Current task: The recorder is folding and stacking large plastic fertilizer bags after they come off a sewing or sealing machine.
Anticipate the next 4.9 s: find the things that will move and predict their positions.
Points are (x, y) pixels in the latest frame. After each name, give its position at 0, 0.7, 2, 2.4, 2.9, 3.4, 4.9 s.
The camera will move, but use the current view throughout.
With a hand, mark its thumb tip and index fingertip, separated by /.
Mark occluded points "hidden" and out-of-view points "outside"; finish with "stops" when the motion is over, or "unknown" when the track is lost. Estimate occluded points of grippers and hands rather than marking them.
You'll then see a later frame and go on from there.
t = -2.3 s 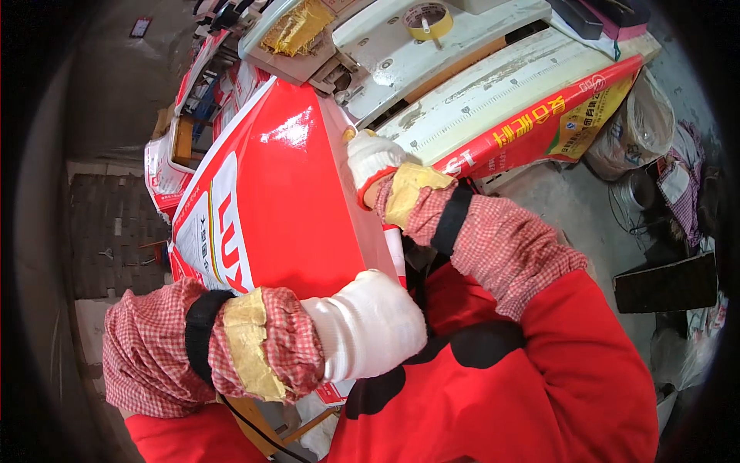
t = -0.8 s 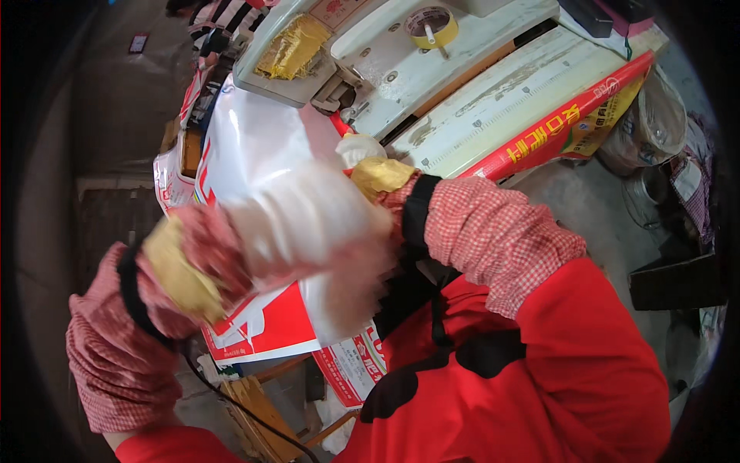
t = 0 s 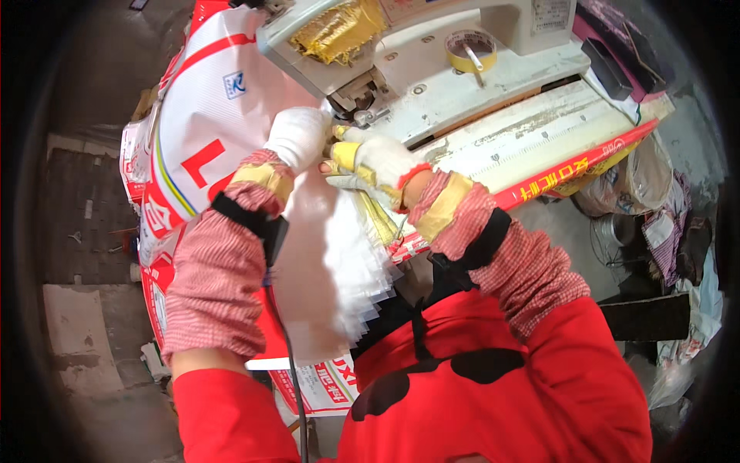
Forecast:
red and white LUXI fertilizer bag: (208, 133) (179, 299) (227, 373) (239, 383) (321, 385) (330, 367) (316, 402)
red and white LUXI fertilizer bag: (266, 328) (266, 328) (266, 328) (266, 328) (266, 328) (266, 328) (188, 351)
left hand: (324, 136)/(316, 133) (166, 349)/(152, 350) (339, 414)/(342, 408) (349, 393)/(338, 388) (404, 424)/(402, 421) (381, 410)/(387, 407) (228, 315)/(232, 309)
right hand: (330, 146)/(324, 141) (277, 428)/(274, 408) (215, 254)/(217, 271) (252, 306)/(251, 314) (329, 316)/(330, 318) (345, 315)/(342, 307) (298, 296)/(311, 281)

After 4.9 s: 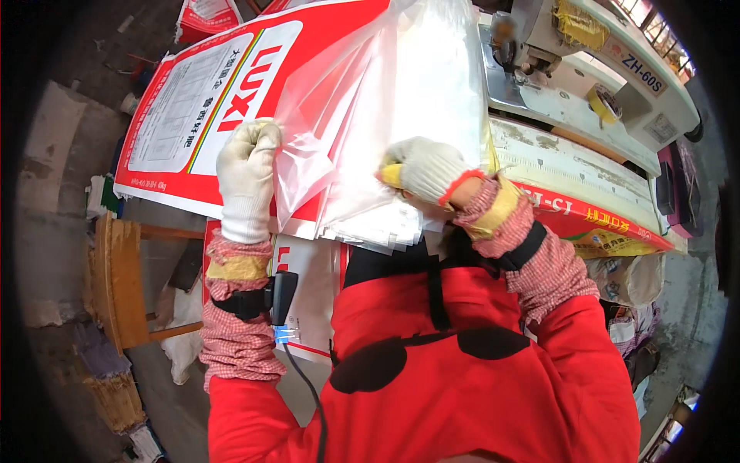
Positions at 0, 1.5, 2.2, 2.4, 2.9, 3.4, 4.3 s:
red and white LUXI fertilizer bag: (257, 98) (250, 106) (237, 162) (234, 162) (272, 110) (278, 140) (322, 167)
left hand: (280, 132)/(286, 130) (287, 287)/(284, 282) (364, 45)/(365, 46) outside outside outside (488, 36)/(485, 31)
right hand: (376, 164)/(390, 161) (343, 49)/(340, 49) (292, 119)/(289, 88) (287, 110)/(288, 94) (322, 248)/(305, 235) (491, 159)/(499, 121) (513, 242)/(506, 231)

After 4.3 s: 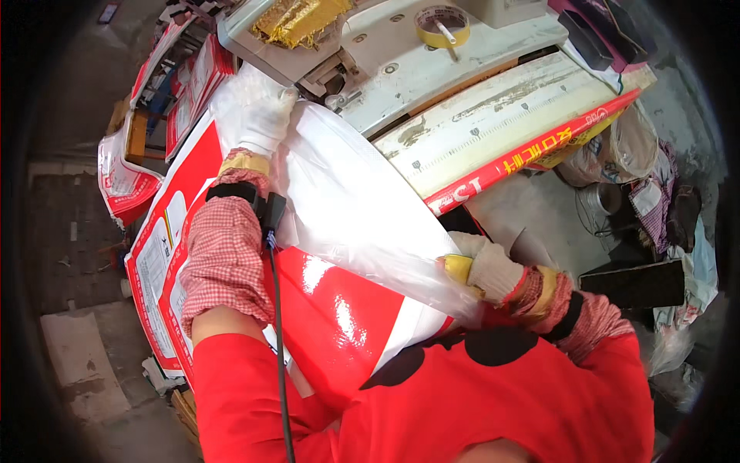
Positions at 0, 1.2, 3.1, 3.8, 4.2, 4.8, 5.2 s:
red and white LUXI fertilizer bag: (283, 278) (248, 239) (257, 228) (211, 197) (215, 225) (213, 210) (233, 193)
left hand: (284, 91)/(279, 89) (221, 56)/(221, 52) (382, 350)/(382, 345) (289, 334)/(278, 327) (313, 364)/(312, 355) (367, 368)/(352, 356) (419, 353)/(390, 334)
right hand: (439, 262)/(431, 252) (366, 140)/(368, 136) (338, 168)/(345, 128) (336, 153)/(351, 165) (348, 135)/(360, 146) (328, 135)/(330, 159) (342, 112)/(360, 122)

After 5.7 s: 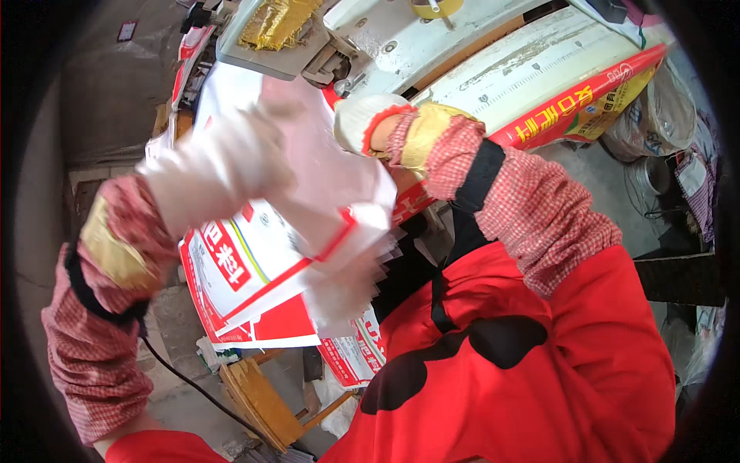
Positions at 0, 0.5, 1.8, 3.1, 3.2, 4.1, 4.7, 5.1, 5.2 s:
red and white LUXI fertilizer bag: (260, 226) (246, 194) (218, 168) (193, 263) (211, 263) (269, 321) (323, 363) (365, 358) (364, 358)
left hand: (264, 194)/(284, 176) (340, 298)/(336, 277) (384, 205)/(382, 189) (237, 307)/(271, 272) (284, 303)/(270, 294) (344, 389)/(352, 369) (410, 387)/(415, 386) (436, 395)/(445, 395) (431, 392)/(440, 392)
right hand: (350, 136)/(352, 128) (366, 149)/(352, 116) (353, 120)/(354, 107) (262, 273)/(283, 261) (304, 313)/(330, 296) (316, 198)/(304, 198) (364, 326)/(342, 326) (378, 276)/(369, 271) (376, 277)/(365, 275)

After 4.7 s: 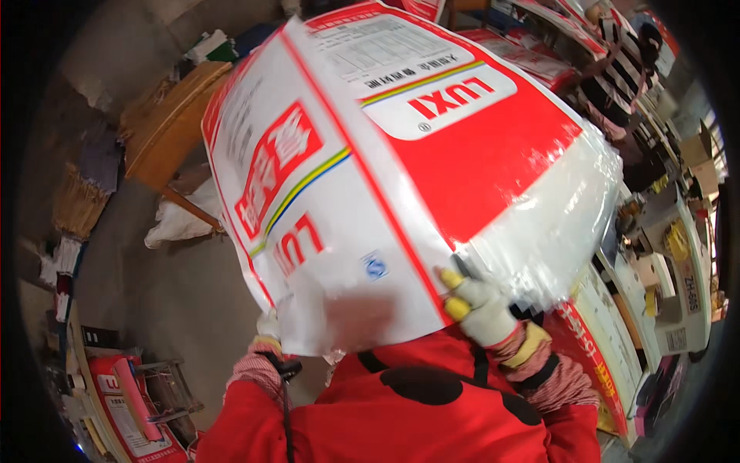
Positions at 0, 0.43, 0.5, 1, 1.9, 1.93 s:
red and white LUXI fertilizer bag: (303, 208) (305, 251) (307, 250) (322, 243) (359, 248) (359, 248)
left hand: (276, 308)/(275, 310) (278, 341)/(279, 348) (280, 334)/(281, 341) (287, 309)/(284, 317) (340, 212)/(332, 198) (361, 191)/(356, 171)
right hand: (455, 294)/(447, 268) (431, 258)/(430, 245) (437, 260)/(435, 247) (439, 285)/(445, 278) (439, 289)/(435, 285) (435, 291)/(431, 288)

